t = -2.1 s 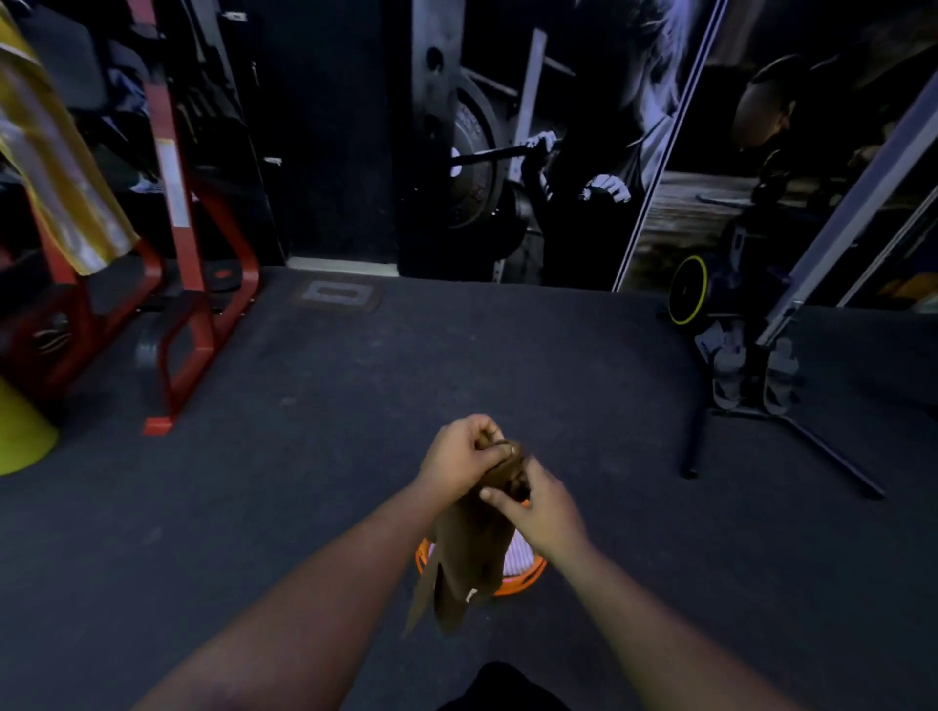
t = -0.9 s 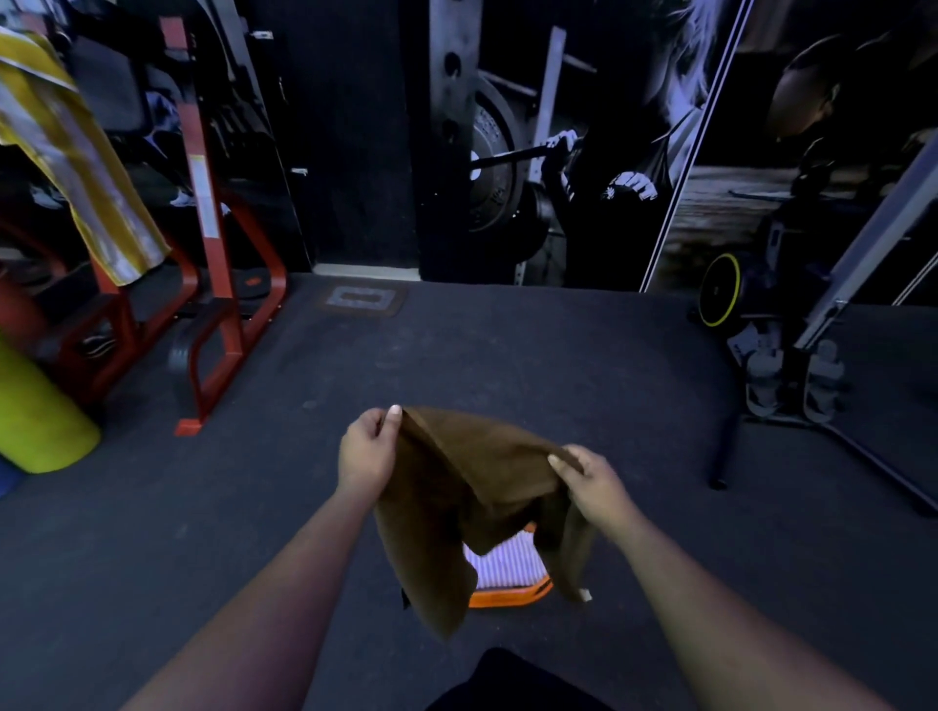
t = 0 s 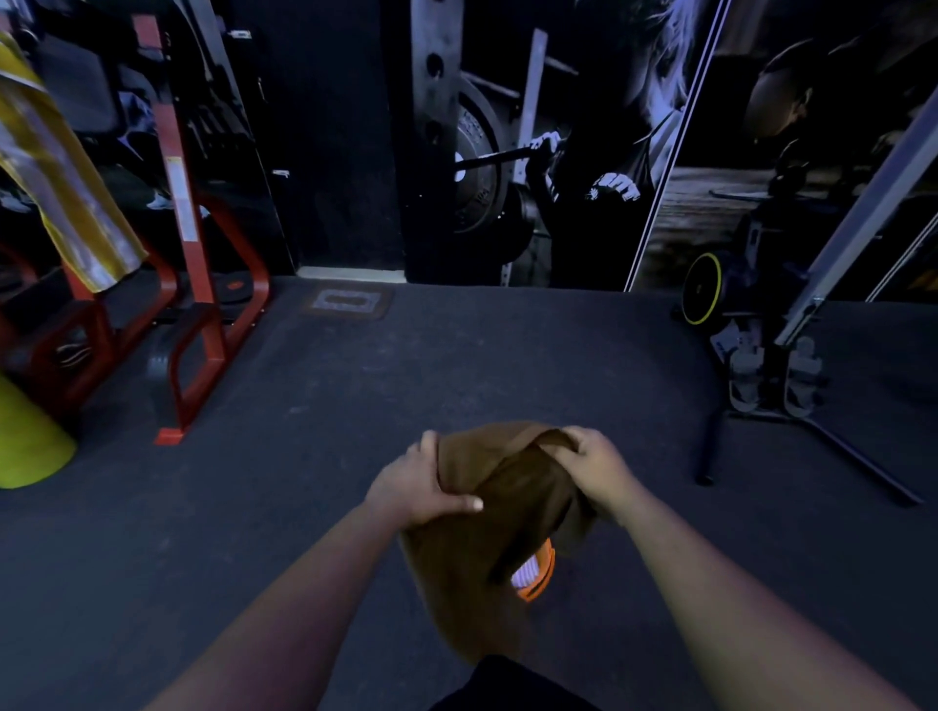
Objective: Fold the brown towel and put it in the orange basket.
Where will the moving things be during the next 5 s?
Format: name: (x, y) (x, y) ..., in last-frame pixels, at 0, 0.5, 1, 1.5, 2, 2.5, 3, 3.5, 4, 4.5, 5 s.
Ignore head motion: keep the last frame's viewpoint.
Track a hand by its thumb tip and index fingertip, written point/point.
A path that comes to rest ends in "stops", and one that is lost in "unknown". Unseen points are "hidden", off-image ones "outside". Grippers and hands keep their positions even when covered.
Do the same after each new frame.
brown towel: (481, 525) (461, 519) (471, 501) (472, 503) (462, 515) (452, 551) (473, 556) (498, 551) (482, 554) (449, 537) (464, 505)
left hand: (475, 499)/(439, 451) (385, 439)/(393, 419) (399, 472)/(399, 418) (364, 442)/(358, 434) (360, 450)/(359, 435) (389, 422)/(390, 444) (438, 457)/(449, 453) (463, 460)/(476, 442) (472, 467)/(475, 443) (393, 428)/(401, 423) (417, 399)/(417, 398)
right hand: (545, 448)/(542, 448) (554, 441)/(554, 437) (575, 424)/(578, 435) (587, 441)/(593, 450) (587, 438)/(581, 431) (528, 458)/(537, 467) (508, 451)/(507, 456) (488, 449)/(487, 453) (475, 446)/(482, 451) (514, 490)/(534, 484) (544, 434)/(554, 438)

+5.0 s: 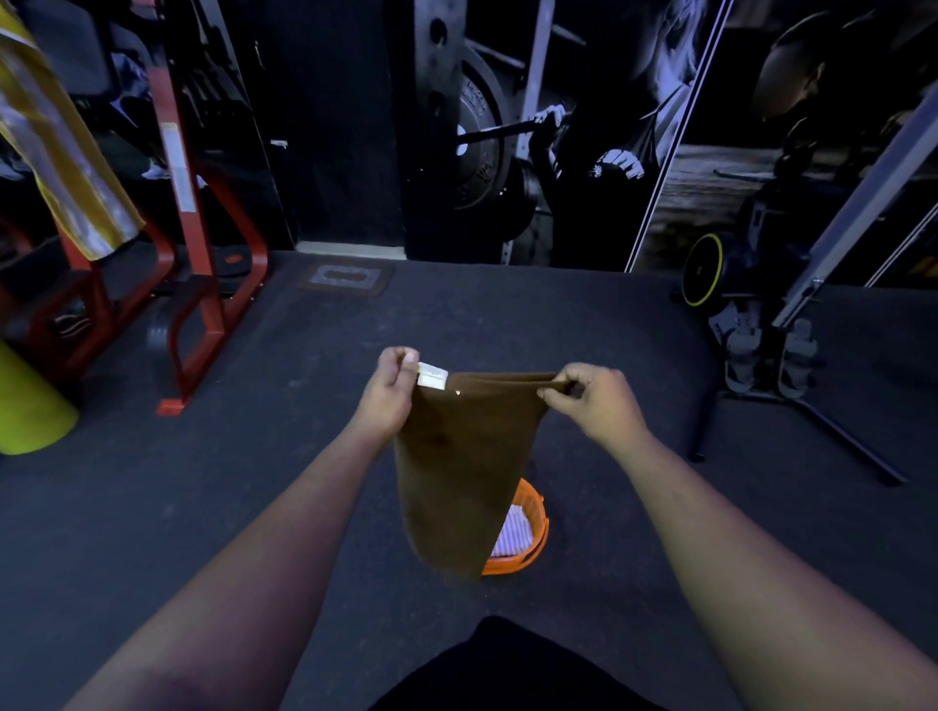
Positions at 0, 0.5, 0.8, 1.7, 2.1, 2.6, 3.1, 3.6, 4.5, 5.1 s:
brown towel: (465, 462) (479, 435) (468, 407) (484, 429) (493, 441) (501, 453) (488, 442) (491, 444) (493, 410) (516, 423)
left hand: (420, 359)/(420, 359) (457, 366)/(464, 351) (439, 264)/(462, 281) (444, 374)/(446, 378) (435, 351)/(439, 357) (454, 354)/(451, 376) (431, 350)/(423, 362) (433, 381)/(414, 356) (434, 332)/(430, 332) (450, 386)/(455, 381)
right hand: (543, 396)/(553, 399) (527, 387)/(538, 357) (498, 395)/(491, 385) (562, 360)/(555, 359) (550, 373)/(549, 377) (571, 357)/(570, 357) (553, 381)/(551, 374) (560, 388)/(568, 375) (577, 343)/(591, 337) (562, 380)/(558, 376)

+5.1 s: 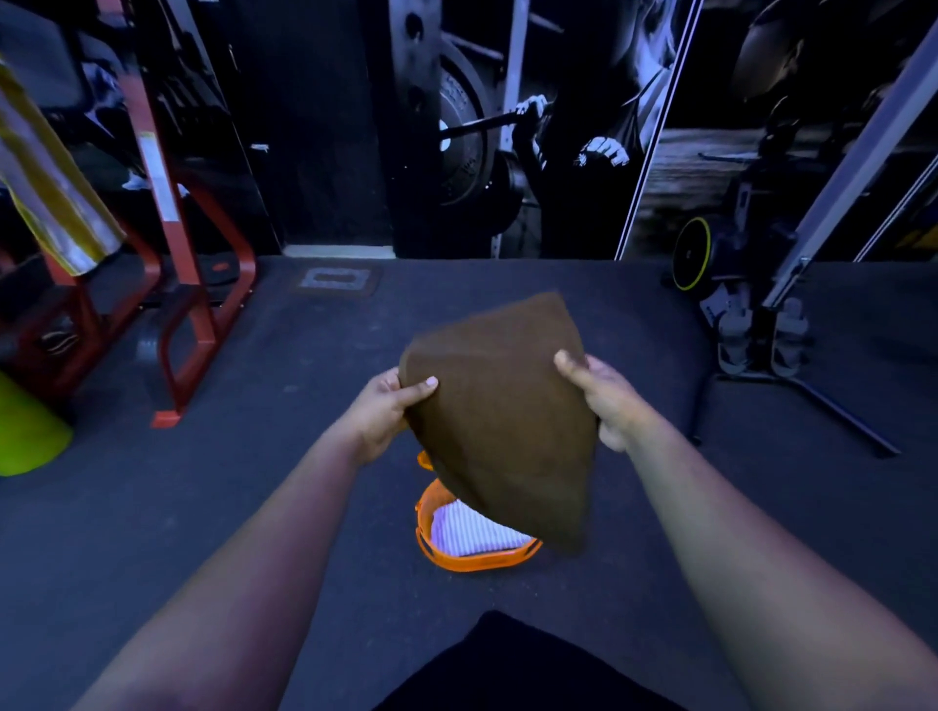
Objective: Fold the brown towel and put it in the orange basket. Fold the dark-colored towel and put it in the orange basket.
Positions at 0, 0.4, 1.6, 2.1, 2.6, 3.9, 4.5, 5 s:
brown towel: (506, 418) (508, 464) (482, 491) (477, 509) (478, 515) (470, 451) hidden hidden
left hand: (437, 385)/(442, 380) (459, 426)/(419, 400) unknown
right hand: (549, 373)/(545, 369) (571, 431)/(566, 406) (496, 473)/(507, 475) (504, 526)/(494, 524) (485, 520)/(488, 503) (419, 514)/(401, 490) outside unknown

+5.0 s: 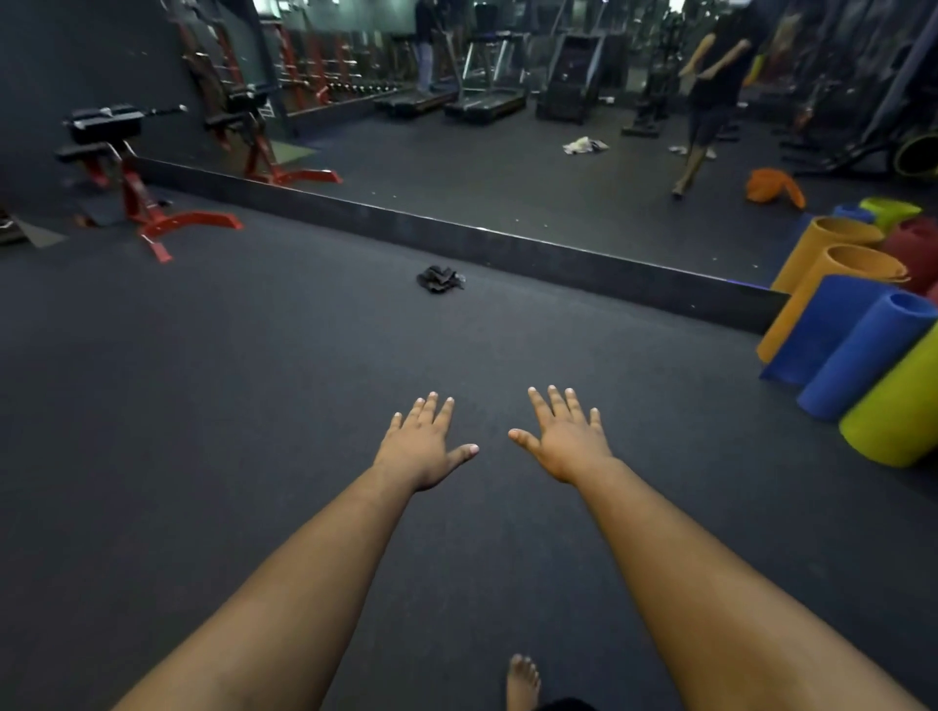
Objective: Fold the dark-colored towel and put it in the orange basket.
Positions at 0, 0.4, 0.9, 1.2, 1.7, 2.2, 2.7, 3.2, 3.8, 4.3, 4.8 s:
dark gray towel: (438, 279) (438, 279) (438, 279) (438, 279) (438, 279) (438, 279) (438, 279) (438, 279) (434, 264) (430, 208) (438, 187)
left hand: (475, 435)/(445, 387) (459, 328)/(430, 298) (433, 264)/(412, 246) (428, 237)/(411, 223) (428, 210)/(413, 203) (412, 198)/(402, 195) (419, 203)/(412, 204) (427, 247)/(421, 248) (421, 260)/(417, 261) (425, 197)/(427, 199) (430, 180)/(447, 180)
right hand: (511, 421)/(534, 381) (490, 321)/(505, 291) (456, 261)/(469, 242) (449, 234)/(462, 220) (447, 208)/(455, 200) (433, 197)/(442, 194) (433, 205)/(441, 207) (439, 250)/(445, 255) (438, 263)/(438, 263) (439, 202)/(438, 201) (442, 183)/(440, 182)

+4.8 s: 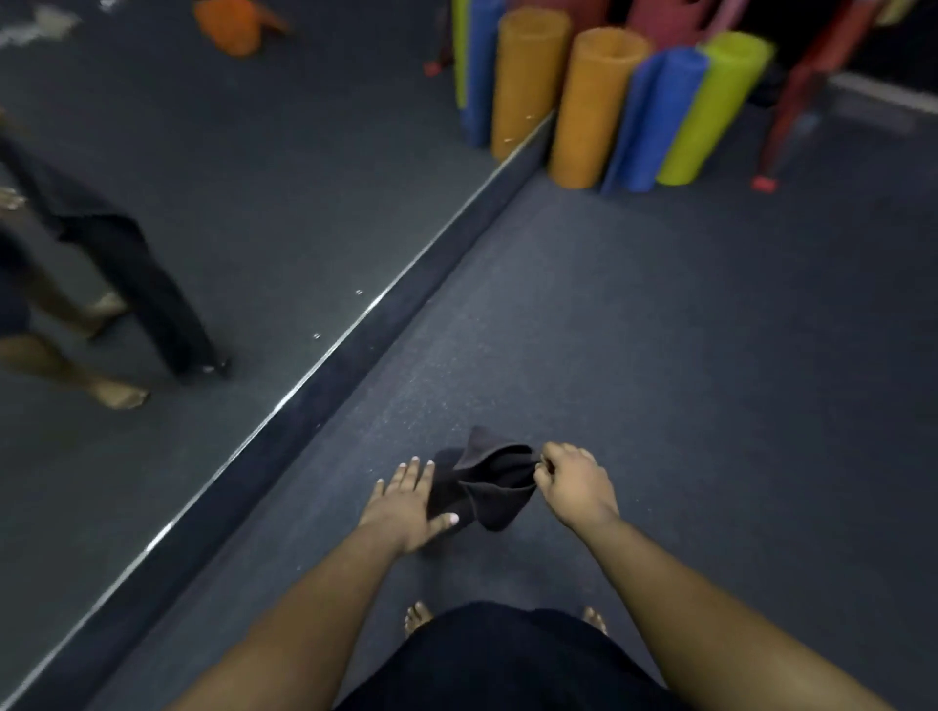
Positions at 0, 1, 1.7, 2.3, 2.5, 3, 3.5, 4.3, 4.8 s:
dark gray towel: (484, 484) outside outside outside outside outside outside outside outside
left hand: (468, 507)/(437, 451) outside outside outside outside outside outside outside outside
right hand: (554, 465)/(562, 471) outside outside outside outside outside outside outside outside

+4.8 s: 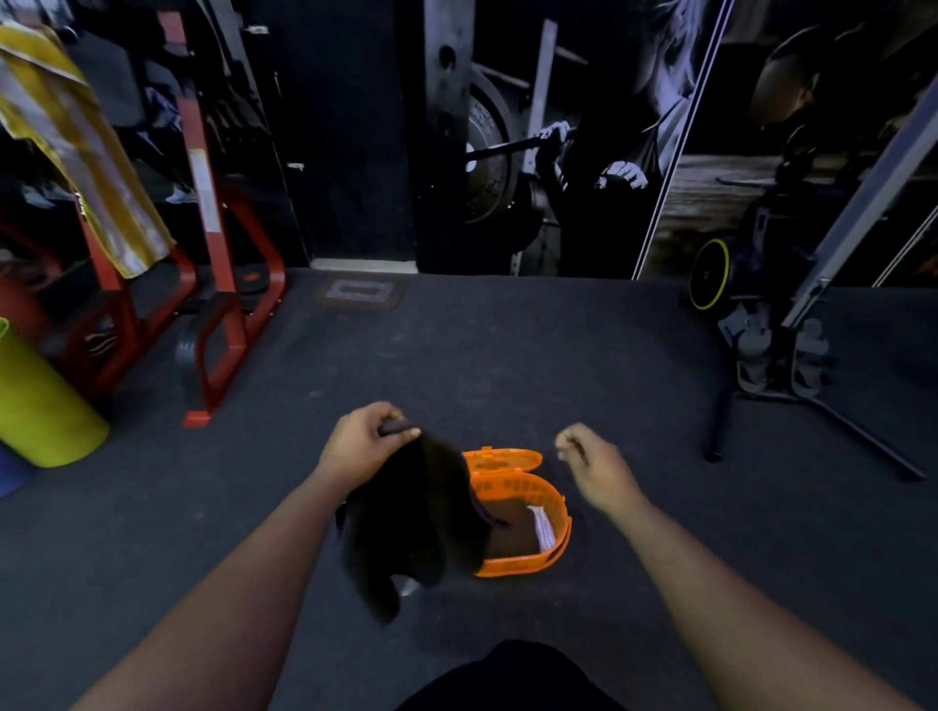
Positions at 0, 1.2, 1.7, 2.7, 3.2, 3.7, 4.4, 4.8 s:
dark gray towel: (410, 516) (472, 517) (452, 484) (487, 526) (455, 517) (460, 467) (494, 471) (477, 472)
left hand: (420, 435)/(413, 436) (371, 426)/(348, 439) (423, 419)/(432, 417) (472, 435)/(477, 419) (443, 417)/(450, 414) (407, 387)/(412, 386) (431, 381)/(434, 360) (470, 386)/(455, 356)
right hand: (555, 456)/(547, 447) (566, 456)/(585, 477) (513, 462)/(509, 434) (472, 426)/(489, 420) (486, 448)/(517, 450) (546, 408)/(562, 408) (568, 406)/(580, 408) (567, 396)/(583, 400)

